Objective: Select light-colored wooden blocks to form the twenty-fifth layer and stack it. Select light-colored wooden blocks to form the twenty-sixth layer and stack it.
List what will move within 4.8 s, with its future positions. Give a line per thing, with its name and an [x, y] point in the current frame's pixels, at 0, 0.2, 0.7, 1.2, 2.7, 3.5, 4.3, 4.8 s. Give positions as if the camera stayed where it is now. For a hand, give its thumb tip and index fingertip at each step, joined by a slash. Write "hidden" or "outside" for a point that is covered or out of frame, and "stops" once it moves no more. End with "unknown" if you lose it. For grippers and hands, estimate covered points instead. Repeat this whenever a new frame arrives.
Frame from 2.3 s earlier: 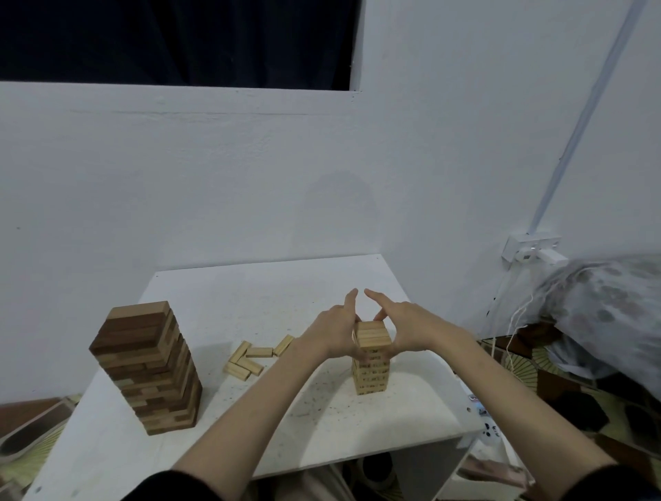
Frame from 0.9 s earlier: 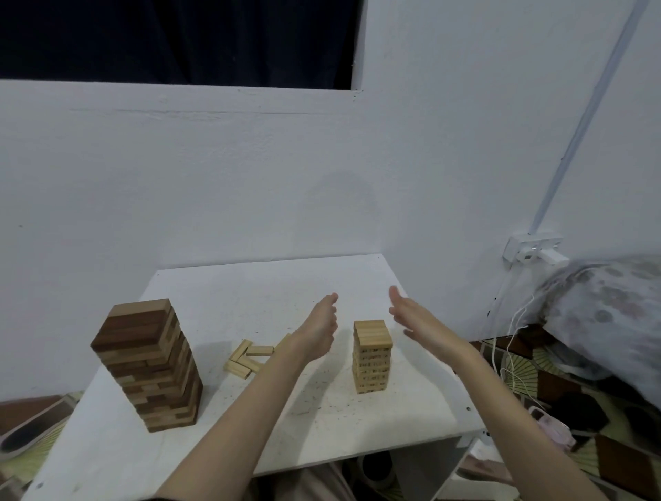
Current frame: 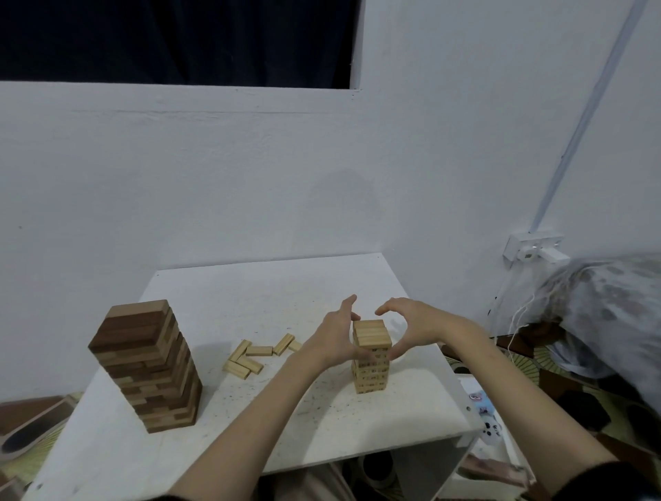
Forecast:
light wooden block: [237, 370] [237, 370] [237, 370] hidden [249, 376] [262, 376] [271, 380] [271, 377]
light wooden block: [250, 365] [250, 365] [250, 365] hidden [258, 374] [272, 373] [280, 377] [279, 376]
light wooden block: [259, 351] [259, 351] [259, 351] hidden [275, 369] [279, 374] [288, 373] [285, 373]
left hand: [376, 357]/[355, 294] [374, 356]/[355, 294] [373, 355]/[355, 294] [310, 298]/[296, 274] [266, 383]/[260, 357] [274, 391]/[262, 345] [286, 400]/[277, 352] [283, 395]/[277, 352]
right hand: [384, 356]/[373, 309] [383, 354]/[372, 313] [384, 353]/[372, 317] [340, 300]/[340, 281] [280, 370]/[286, 367] [289, 386]/[291, 350] [290, 396]/[287, 355] [284, 393]/[283, 357]

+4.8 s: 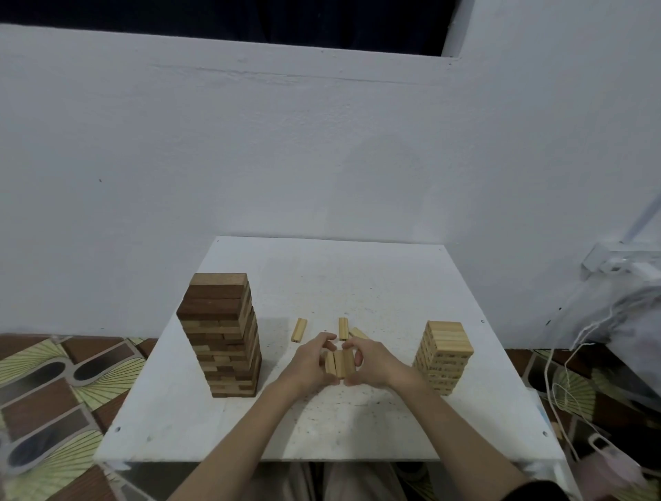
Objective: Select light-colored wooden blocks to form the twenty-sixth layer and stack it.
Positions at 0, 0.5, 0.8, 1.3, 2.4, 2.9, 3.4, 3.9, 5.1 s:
light wooden block: [330, 363] [331, 364] [331, 364] [332, 370] [426, 307] [444, 330] stops
light wooden block: [339, 363] [341, 365] [340, 364] [341, 370] [439, 307] [456, 331] stops
light wooden block: [348, 362] [350, 364] [350, 364] [350, 369] [452, 307] [467, 331] stops
left hand: [340, 382]/[336, 337] [343, 382]/[335, 334] [344, 383]/[334, 334] [343, 390]/[337, 339] [440, 325]/[414, 259] [464, 345]/[433, 281] [460, 346]/[433, 286] [464, 351]/[433, 286] [462, 316]/[421, 278]
right hand: [343, 380]/[342, 342] [343, 381]/[344, 348] [341, 381]/[343, 348] [343, 388]/[341, 354] [443, 328]/[434, 291] [458, 350]/[448, 315] [454, 351]/[447, 318] [455, 351]/[444, 305] [465, 307]/[458, 285]

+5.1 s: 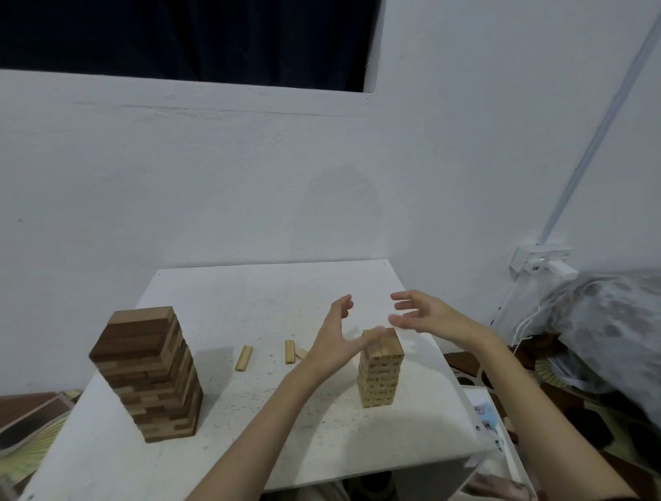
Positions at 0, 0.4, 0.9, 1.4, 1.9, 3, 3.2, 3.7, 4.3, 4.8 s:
left hand: [385, 325]/[352, 294] [344, 303]/[351, 325] [358, 306]/[398, 341] [352, 305]/[402, 347] [382, 346]/[355, 296] [387, 367]/[365, 299] [388, 371]/[366, 299] [334, 340]/[313, 286] [260, 372]/[259, 354] [255, 362]/[261, 346]
right hand: [388, 317]/[386, 297] [406, 292]/[397, 320] [397, 289]/[388, 341] [399, 294]/[380, 318] [401, 328]/[397, 289] [382, 366]/[372, 302] [382, 368]/[373, 300] [344, 324]/[348, 283] [290, 370]/[286, 356] [287, 359]/[305, 346]

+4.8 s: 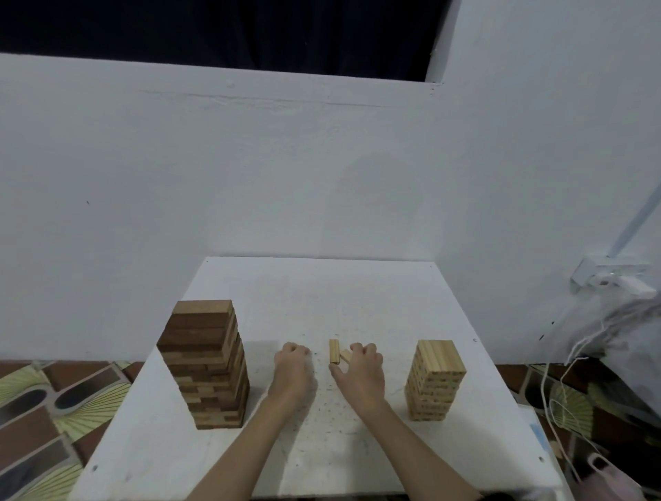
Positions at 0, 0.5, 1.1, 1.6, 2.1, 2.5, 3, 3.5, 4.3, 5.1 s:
light wooden block: [291, 345] [306, 353] [311, 363] [323, 366] [325, 366] [327, 366] [328, 365] [327, 364] [326, 361] [358, 314]
light wooden block: [335, 350] [328, 347] [320, 354] [322, 357] [325, 357] [327, 356] [327, 354] [327, 354] [325, 352] [355, 302]
light wooden block: [346, 355] [338, 347] [326, 348] [325, 348] [326, 349] [327, 348] [327, 346] [327, 346] [325, 344] [354, 294]
left hand: [301, 359]/[306, 343] [302, 354]/[306, 360] [303, 363]/[307, 333] [314, 366]/[312, 337] [314, 370]/[309, 339] [315, 367]/[308, 340] [314, 365]/[308, 343] [314, 364]/[308, 341] [314, 364]/[302, 340] [351, 313]/[323, 281]
right hand: [332, 359]/[350, 347] [323, 350]/[340, 339] [328, 358]/[324, 334] [324, 376]/[335, 329] [343, 371]/[348, 332] [345, 368]/[350, 338] [345, 365]/[349, 340] [345, 364]/[349, 343] [341, 361]/[346, 345] [374, 308]/[379, 288]

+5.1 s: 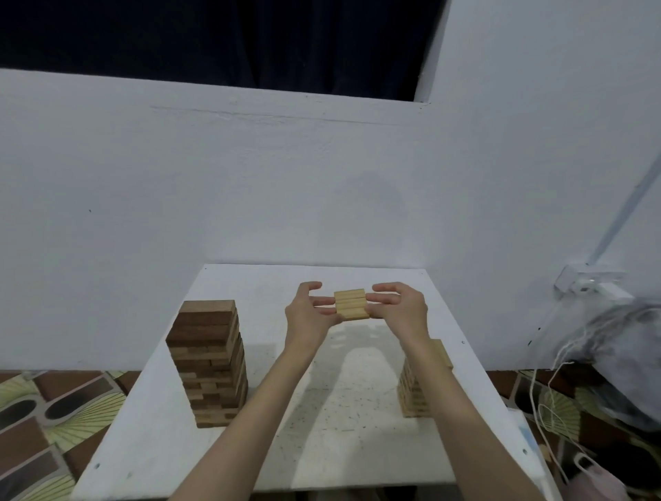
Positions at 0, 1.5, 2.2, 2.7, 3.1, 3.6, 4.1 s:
light wooden block: [353, 313] [440, 361] stops
light wooden block: [351, 303] [438, 351] stops
light wooden block: [350, 294] [434, 341] stops
left hand: [346, 314]/[321, 285] [428, 360]/[402, 327] [396, 323]/[393, 316] [410, 338]/[425, 323] [418, 344]/[433, 336] [422, 340]/[459, 340] [422, 341]/[456, 339]
right hand: [368, 310]/[373, 291] [449, 357]/[454, 337] [469, 329]/[458, 327] [484, 346]/[453, 325] [489, 341]/[454, 326] [475, 346]/[444, 326] [477, 343]/[438, 331]

